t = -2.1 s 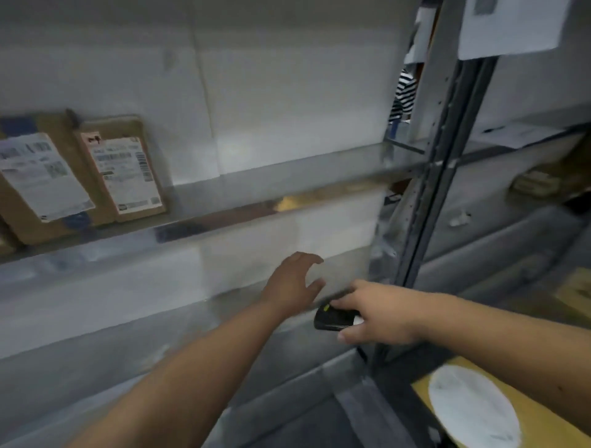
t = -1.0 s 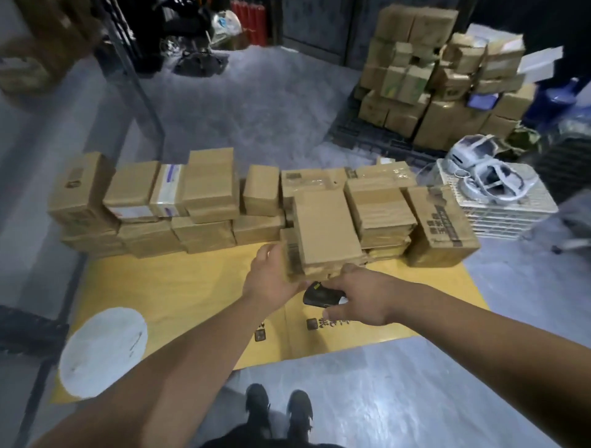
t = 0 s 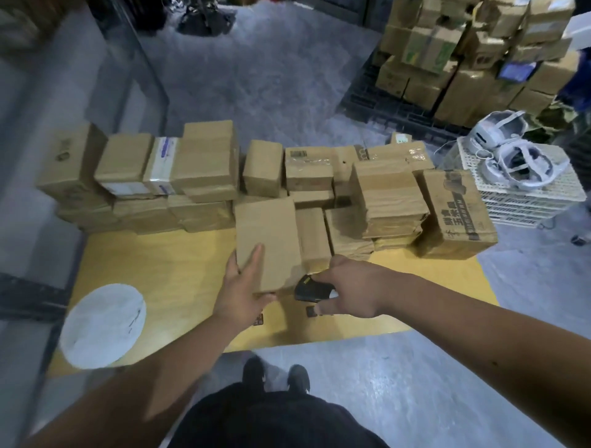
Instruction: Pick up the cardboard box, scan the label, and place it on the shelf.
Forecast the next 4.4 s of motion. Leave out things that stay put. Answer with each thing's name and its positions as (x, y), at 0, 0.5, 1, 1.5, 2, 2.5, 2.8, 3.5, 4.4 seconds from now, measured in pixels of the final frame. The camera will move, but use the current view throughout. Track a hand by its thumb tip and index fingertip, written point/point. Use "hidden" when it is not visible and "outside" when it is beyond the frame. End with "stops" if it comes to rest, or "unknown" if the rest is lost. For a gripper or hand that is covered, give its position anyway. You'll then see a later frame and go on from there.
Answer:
black handheld barcode scanner: (314, 290) (250, 322) (210, 314) (178, 323) (179, 326) (196, 327) (199, 336) (196, 318) (195, 332)
flat cardboard box with white label: (269, 243) (200, 288) (185, 278) (156, 276) (161, 288) (193, 290) (198, 296) (182, 274) (180, 282)
left hand: (274, 294)/(258, 241) (226, 338)/(186, 284) (171, 315)/(170, 281) (114, 300)/(131, 292) (165, 325)/(149, 275) (166, 300)/(165, 292) (175, 320)/(192, 266) (195, 301)/(164, 261) (190, 318)/(156, 273)
right hand: (315, 308)/(318, 291) (253, 340)/(260, 318) (206, 334)/(220, 309) (168, 340)/(188, 323) (168, 343)/(189, 332) (184, 343)/(208, 333) (189, 351)/(212, 339) (186, 332)/(208, 331) (185, 343)/(211, 344)

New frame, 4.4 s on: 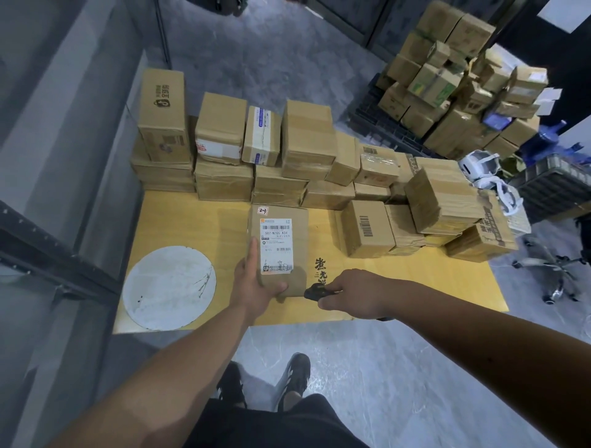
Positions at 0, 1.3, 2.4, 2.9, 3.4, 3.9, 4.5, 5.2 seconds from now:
black handheld barcode scanner: (319, 293) (197, 323) hidden hidden hidden hidden hidden (65, 411)
flat cardboard box with white label: (278, 249) (20, 329) hidden hidden hidden hidden hidden hidden
left hand: (283, 284)/(250, 238) (140, 353)/outside unknown
right hand: (318, 300)/(330, 305) (220, 340)/(226, 308) unknown

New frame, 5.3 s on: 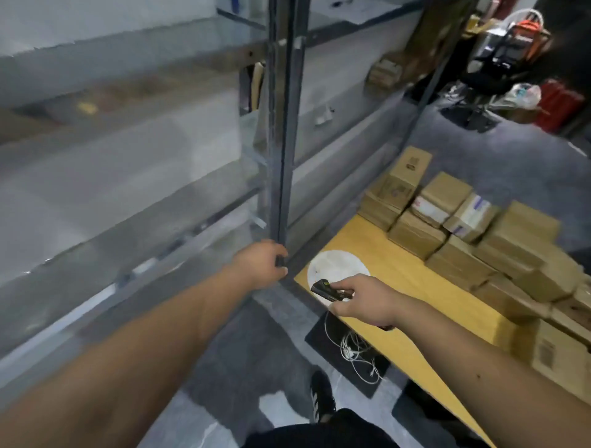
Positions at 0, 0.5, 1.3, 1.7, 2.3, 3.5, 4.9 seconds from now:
black handheld barcode scanner: (330, 292) (458, 349) outside outside (560, 398) (468, 328) (504, 379)
small cardboard box with handwritten label: (549, 356) (549, 356) (563, 358) (557, 358) (479, 330) (428, 290) (487, 338)
left hand: (286, 268)/(285, 252) (415, 319)/(420, 294) (566, 404)/(573, 359) (589, 402)/(565, 360) (492, 366)/(478, 328) (425, 289)/(415, 286) (480, 348)/(481, 310)
right hand: (328, 306)/(327, 297) (457, 362)/(460, 334) outside outside (565, 412)/(561, 381) (464, 333)/(476, 320) (497, 383)/(502, 378)

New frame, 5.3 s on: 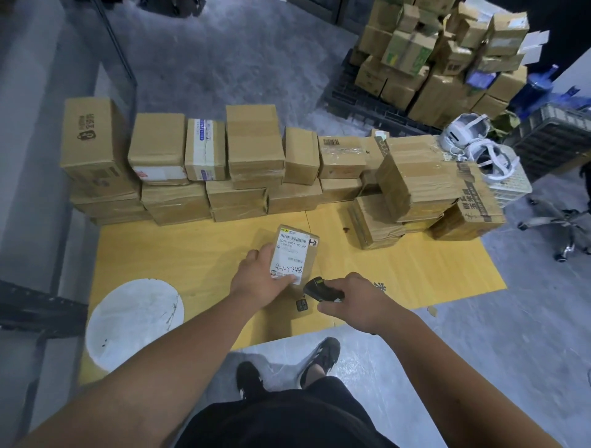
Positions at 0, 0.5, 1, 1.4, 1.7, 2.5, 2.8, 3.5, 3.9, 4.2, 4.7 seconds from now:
black handheld barcode scanner: (322, 291) (328, 289) (326, 310) (327, 318) (322, 307) (330, 285) (300, 296) hidden hidden hidden hidden
small cardboard box with handwritten label: (294, 256) (294, 259) (294, 265) (294, 265) (290, 263) (287, 260) (255, 276) hidden hidden hidden hidden
left hand: (294, 276)/(273, 244) (307, 288)/(279, 241) (301, 297)/(274, 248) (303, 299)/(274, 247) (302, 293)/(266, 247) (298, 278)/(259, 239) (274, 292)/(234, 258) unknown
right hand: (319, 301)/(319, 287) (323, 297)/(330, 299) (325, 319)/(341, 329) (327, 324)/(352, 332) (322, 317)/(334, 320) (335, 292)/(339, 292) (309, 305)/(316, 299) unknown

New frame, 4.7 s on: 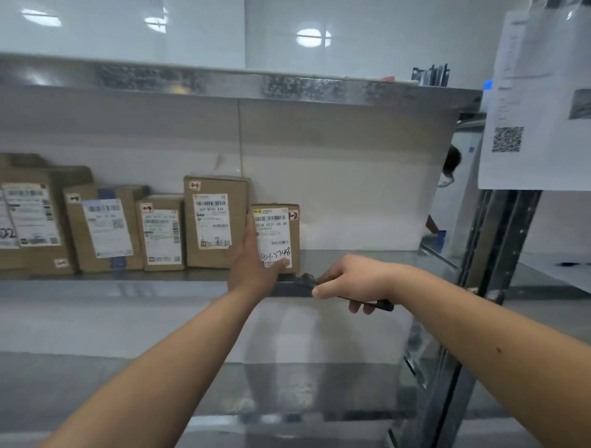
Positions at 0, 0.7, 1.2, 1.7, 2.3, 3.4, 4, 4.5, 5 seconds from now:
black handheld barcode scanner: (307, 283) (310, 282) (316, 286) (339, 384) hidden hidden hidden hidden hidden
left hand: (286, 261)/(250, 214) (301, 257)/(254, 217) (302, 254)/(248, 222) (335, 342)/(334, 323) outside unknown
right hand: (312, 292)/(317, 295) (315, 289)/(320, 295) (318, 293)/(323, 297) (341, 400)/(350, 407) unknown

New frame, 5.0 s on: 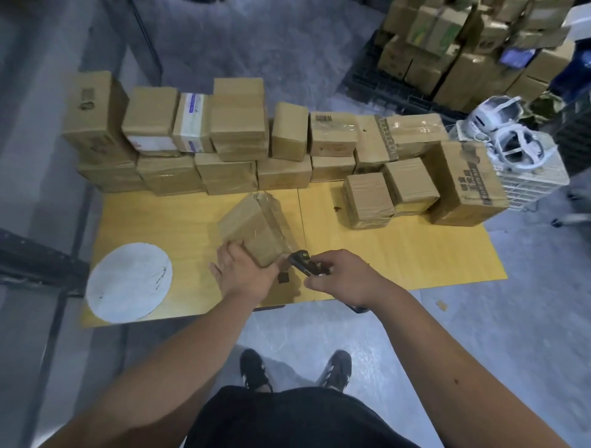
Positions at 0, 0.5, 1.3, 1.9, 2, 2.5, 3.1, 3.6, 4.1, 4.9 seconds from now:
black handheld barcode scanner: (307, 264) (240, 255) (247, 254) (275, 260) (277, 259) (281, 262) (280, 282) (281, 285) (229, 275) hidden
worn taped cardboard box: (257, 231) (186, 229) (219, 221) (249, 234) (248, 235) (238, 232) (237, 247) (236, 246) (152, 263) hidden
left hand: (285, 255)/(240, 241) (191, 257)/(185, 230) (240, 252)/(228, 218) (246, 257)/(257, 222) (256, 258)/(252, 223) (271, 254)/(248, 225) (272, 268)/(243, 226) (270, 263)/(240, 225) (206, 264)/(147, 232) unknown
right hand: (305, 278)/(306, 274) (239, 270)/(241, 261) (242, 267)/(250, 266) (269, 271)/(275, 271) (271, 271)/(277, 271) (275, 270)/(284, 274) (284, 289)/(305, 299) (285, 293)/(297, 299) (236, 294)/(246, 288) outside

